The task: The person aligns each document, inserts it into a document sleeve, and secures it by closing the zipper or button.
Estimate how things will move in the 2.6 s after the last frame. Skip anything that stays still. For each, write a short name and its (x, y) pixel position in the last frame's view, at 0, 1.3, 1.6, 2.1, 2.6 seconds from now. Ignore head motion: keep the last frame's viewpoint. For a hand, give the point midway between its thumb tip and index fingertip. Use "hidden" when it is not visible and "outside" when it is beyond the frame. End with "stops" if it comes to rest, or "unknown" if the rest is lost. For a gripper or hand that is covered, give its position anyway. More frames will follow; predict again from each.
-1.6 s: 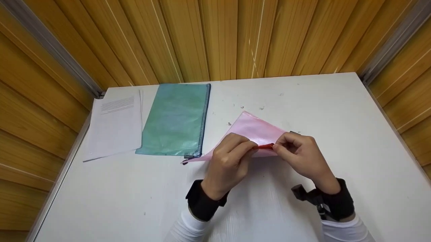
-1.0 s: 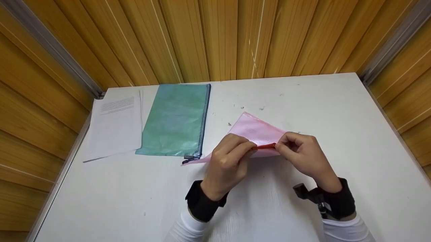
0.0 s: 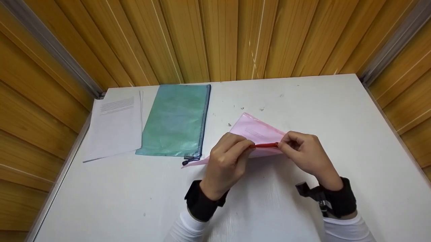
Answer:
right hand: (285, 150) (290, 146) (290, 146) (292, 144) (292, 143)

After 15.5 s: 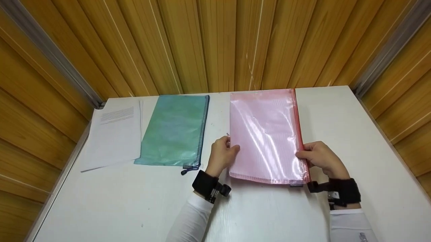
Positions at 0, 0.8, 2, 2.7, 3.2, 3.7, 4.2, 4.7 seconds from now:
pink zipper document sleeve: (265, 137) (267, 137) (266, 132) (266, 127) stops
left hand: (240, 147) (243, 156) (243, 168) (246, 158) (246, 159) (242, 158) (229, 155) (204, 154)
right hand: (300, 158) (302, 153) (303, 155) (302, 149) (301, 147) (301, 148) (285, 146) (253, 150)

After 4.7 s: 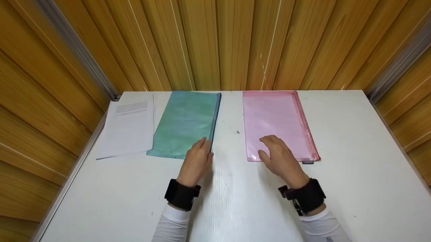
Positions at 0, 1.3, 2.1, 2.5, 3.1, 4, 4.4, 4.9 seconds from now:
green zipper document sleeve: (187, 124) (189, 124) (193, 128) (199, 137) (213, 147) (219, 153) (220, 156) (220, 157)
left hand: (214, 149) (207, 162) (212, 155) (218, 153) (232, 156) (243, 161) (245, 161) (238, 158)
right hand: (263, 148) (217, 160) (217, 155) (221, 155) (239, 162) (252, 166) stops

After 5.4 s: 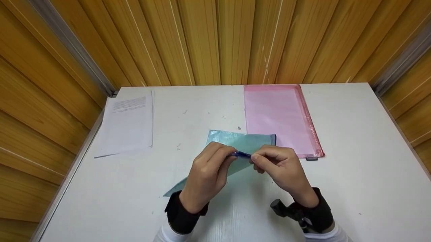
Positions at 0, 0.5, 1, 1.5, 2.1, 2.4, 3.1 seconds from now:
left hand: (241, 156) (233, 153) (230, 152) (220, 149) (210, 147) stops
right hand: (256, 162) (258, 161) (258, 163) (261, 158) (261, 156) stops

